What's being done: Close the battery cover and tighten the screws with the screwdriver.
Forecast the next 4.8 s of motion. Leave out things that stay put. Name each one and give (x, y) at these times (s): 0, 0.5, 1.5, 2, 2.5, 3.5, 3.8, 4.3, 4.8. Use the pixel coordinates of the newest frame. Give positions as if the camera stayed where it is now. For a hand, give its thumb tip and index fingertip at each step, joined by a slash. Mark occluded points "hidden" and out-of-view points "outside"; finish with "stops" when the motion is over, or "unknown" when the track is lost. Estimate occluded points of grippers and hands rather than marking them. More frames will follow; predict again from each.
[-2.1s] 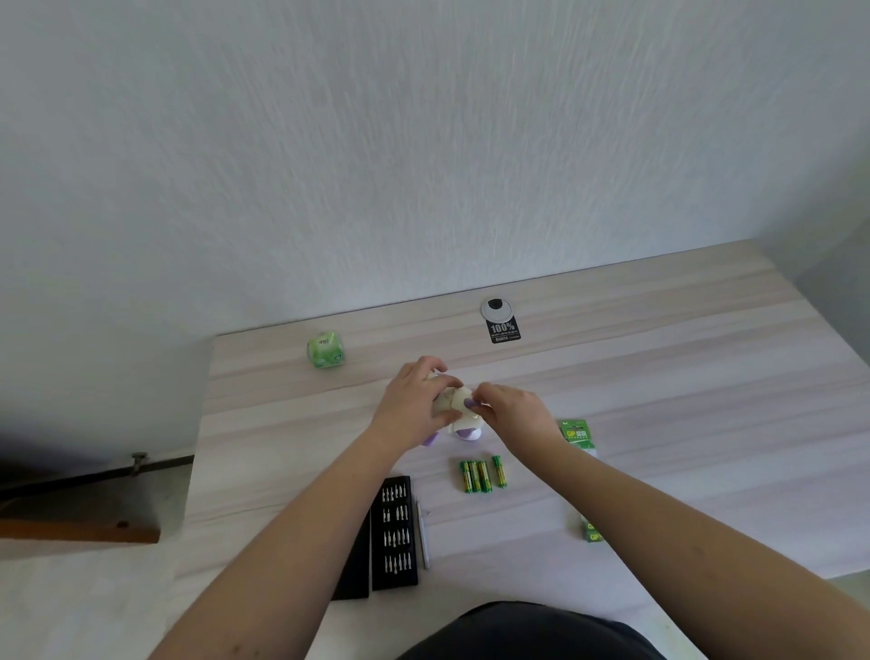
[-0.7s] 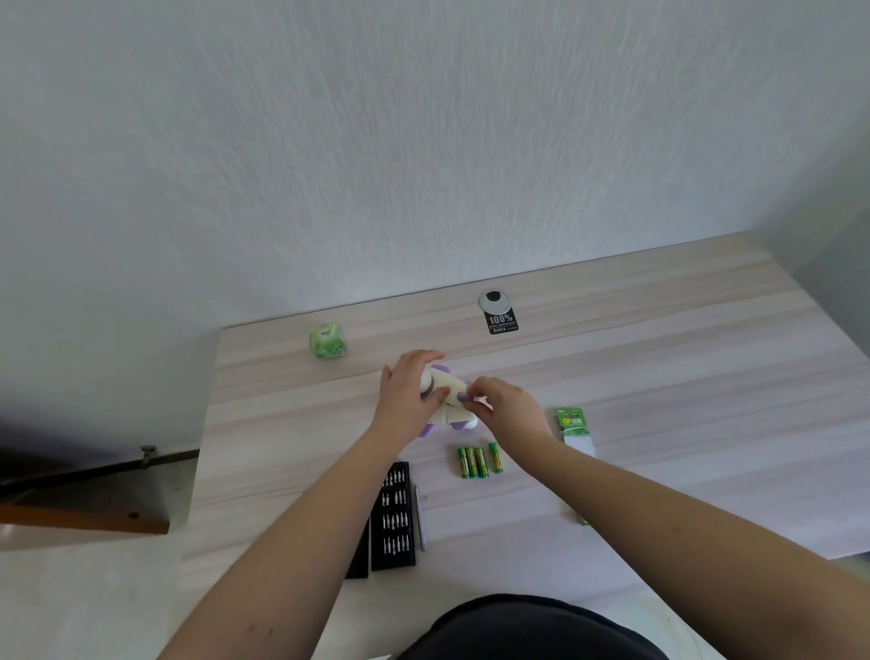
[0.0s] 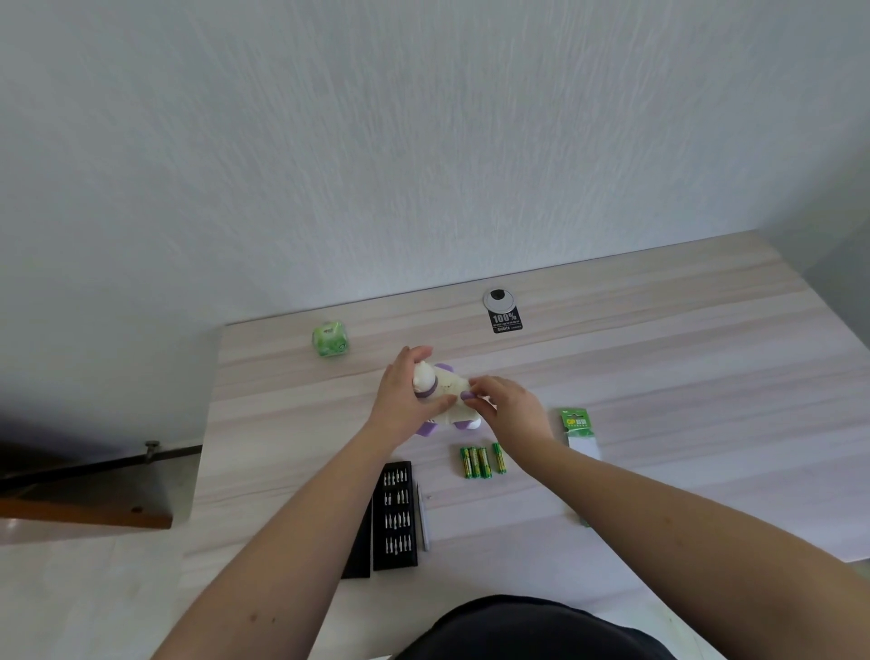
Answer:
left hand: (453, 399)/(434, 352) (442, 369)/(437, 356) (447, 375)/(437, 360) (458, 387)/(437, 360) (462, 389)/(438, 360) (455, 410)/(439, 359) stops
right hand: (468, 395)/(474, 398) (472, 392)/(474, 397) (474, 391)/(479, 397) (470, 388)/(482, 393) (512, 364)/(495, 375) (448, 380)/(451, 383) stops

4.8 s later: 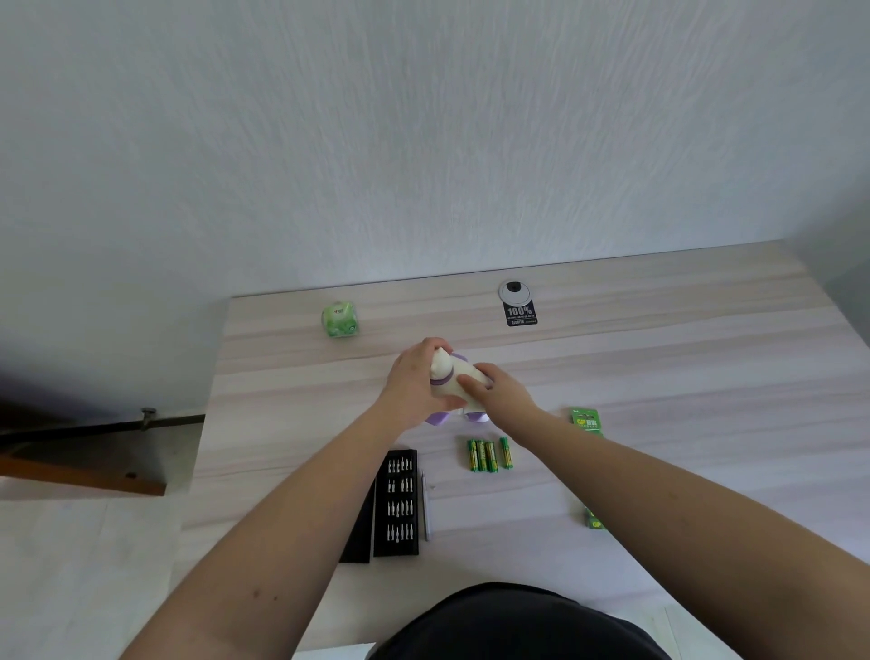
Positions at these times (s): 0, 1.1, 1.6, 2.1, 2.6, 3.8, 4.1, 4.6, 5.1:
left hand: (464, 406)/(450, 355) (451, 412)/(447, 360) (453, 409)/(447, 357) (449, 411)/(446, 358) (447, 390)/(419, 349) (445, 365)/(436, 340) (421, 396)/(411, 376) (393, 460)/(396, 470) (425, 487)/(425, 476)
right hand: (463, 375)/(467, 375) (467, 379)/(466, 381) (469, 366)/(469, 377) (461, 391)/(468, 376) (465, 382)/(475, 379) (489, 395)/(489, 391) (473, 446)/(465, 445) (437, 490)/(436, 477) (427, 476)/(428, 481)

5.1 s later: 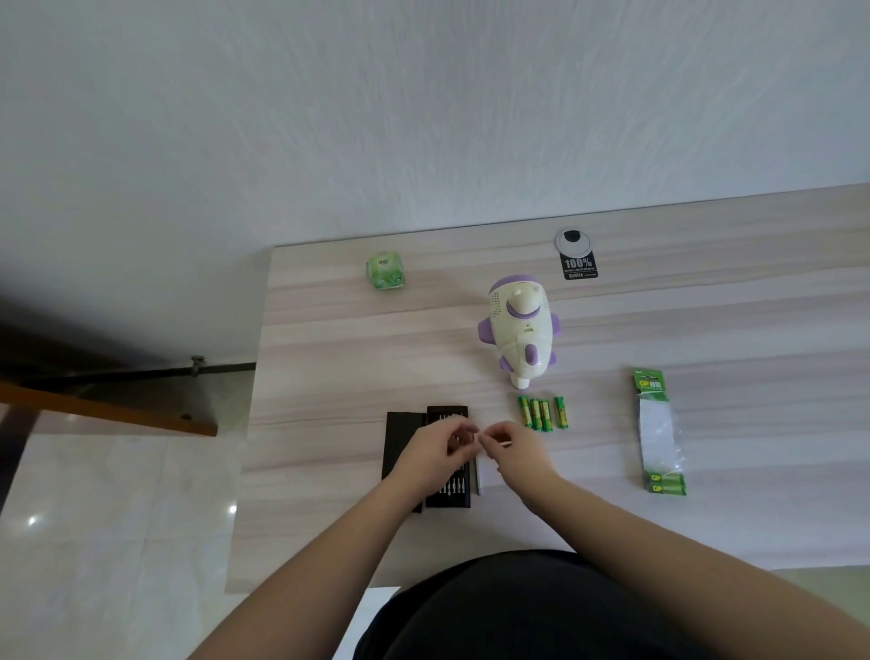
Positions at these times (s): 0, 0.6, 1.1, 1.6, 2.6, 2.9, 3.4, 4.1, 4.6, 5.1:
silver screwdriver: (477, 472) (477, 472) (477, 472) (474, 463) (586, 408) (649, 403) (696, 402) (674, 387) (638, 383) (596, 361)
left hand: (480, 445)/(478, 434) (512, 454)/(503, 454) (462, 441)/(461, 445) (429, 441)/(437, 443) (501, 347)/(520, 361) (557, 345)/(571, 357) (591, 351)/(595, 370) (579, 346)/(585, 365) (565, 348)/(567, 366) (542, 328)/(541, 351)
right hand: (480, 434)/(481, 438) (506, 456)/(498, 456) (482, 441)/(468, 446) (473, 456)/(485, 458) (585, 412)/(582, 415) (625, 403)/(635, 410) (659, 402)/(671, 408) (641, 390)/(651, 391) (609, 389)/(622, 390) (576, 360)/(572, 351)

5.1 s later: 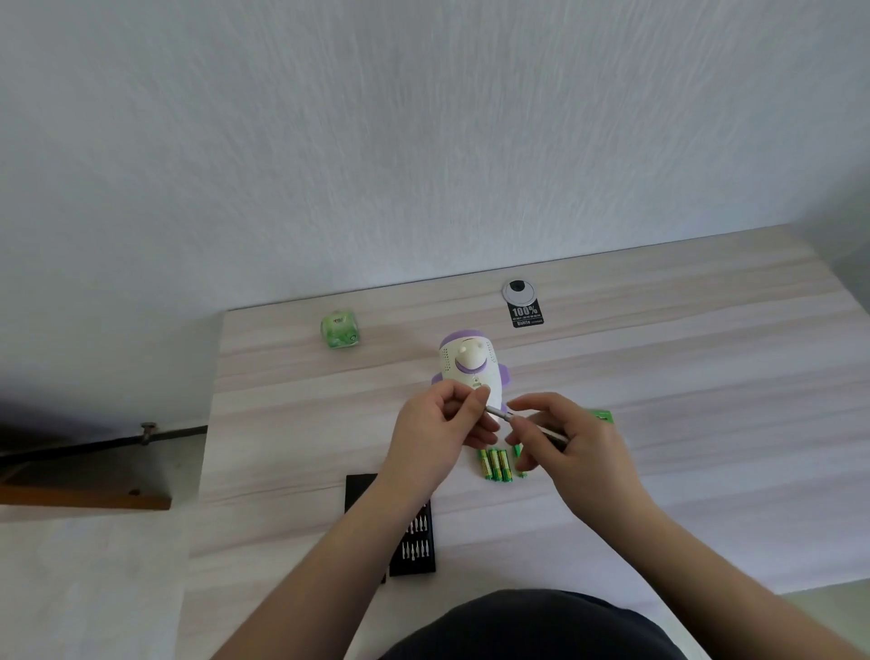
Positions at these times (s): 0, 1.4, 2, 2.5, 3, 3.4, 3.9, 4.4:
silver screwdriver: (527, 425) (512, 390) (509, 394) (508, 392) (488, 374) (478, 373) hidden hidden
left hand: (482, 389)/(484, 410) (482, 387)/(460, 341) stops
right hand: (513, 421)/(510, 412) (505, 384)/(506, 389) (503, 389)/(502, 394) (502, 389)/(502, 392) (502, 371)/(497, 362) (483, 357)/(483, 367) (480, 362)/(481, 374) (500, 370)/(496, 369)

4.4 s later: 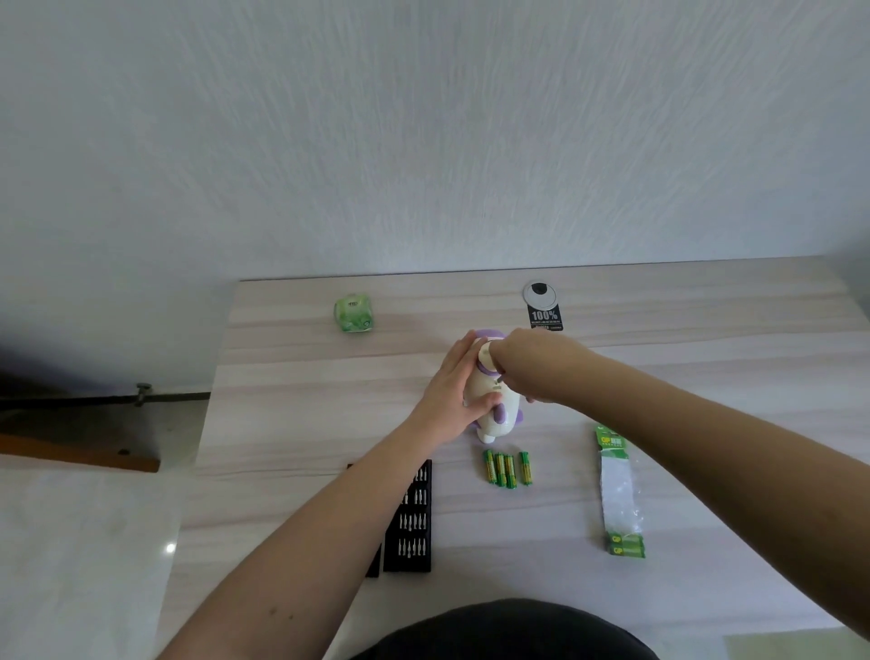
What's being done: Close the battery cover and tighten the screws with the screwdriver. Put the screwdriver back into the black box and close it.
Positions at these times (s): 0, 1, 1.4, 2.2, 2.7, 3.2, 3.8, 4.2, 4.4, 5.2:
silver screwdriver: hidden hidden (502, 382) (500, 385) (500, 387) (508, 393) (520, 401) (480, 446) (456, 461) (493, 519)
left hand: (496, 397)/(484, 340) (496, 395)/(486, 337) (496, 396)/(491, 338) (497, 396)/(494, 338) (499, 396)/(487, 337) (495, 396)/(487, 336) (500, 395)/(491, 342) (460, 431)/(470, 435) (463, 476)/(474, 473) (496, 518)/(490, 514)
right hand: (524, 376)/(520, 375) (510, 370)/(510, 376) (519, 378)/(514, 379) (511, 393)/(507, 389) (505, 384)/(506, 378) (503, 369)/(501, 375) (527, 400)/(516, 407) (488, 456)/(474, 451) (467, 477)/(451, 478) (505, 504)/(504, 508)

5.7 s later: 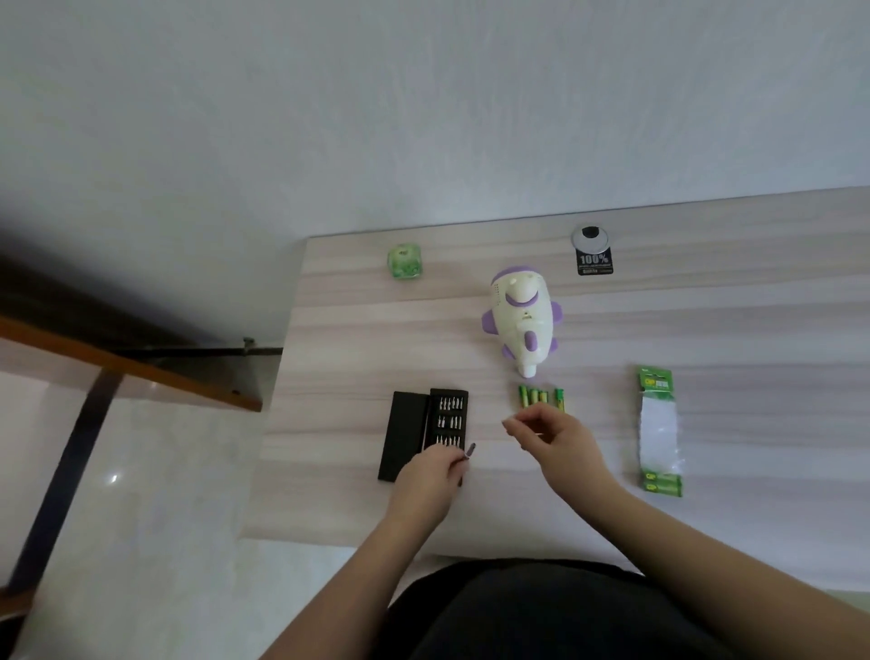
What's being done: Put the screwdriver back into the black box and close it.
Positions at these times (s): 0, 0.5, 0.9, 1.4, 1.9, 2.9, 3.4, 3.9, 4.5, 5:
silver screwdriver: (466, 455) (426, 420) (428, 416) (431, 421) (434, 423) (440, 429) stops
black screwdriver bit tray: (447, 423) (447, 423) (447, 423) (447, 423) (426, 430) (439, 425) stops
left hand: (466, 457)/(466, 462) (428, 422)/(427, 422) (435, 420)/(430, 413) (433, 410)/(430, 406) (435, 409)/(431, 408) (453, 448)/(440, 384) (450, 457)/(440, 383) stops
right hand: (508, 423)/(510, 429) (509, 449)/(503, 449) (496, 448)/(491, 445) (473, 431)/(474, 431) (449, 415)/(454, 415) (471, 426)/(467, 416) (465, 418)/(463, 413) (466, 440)/(466, 430) (464, 460)/(469, 430) (461, 462)/(466, 428)

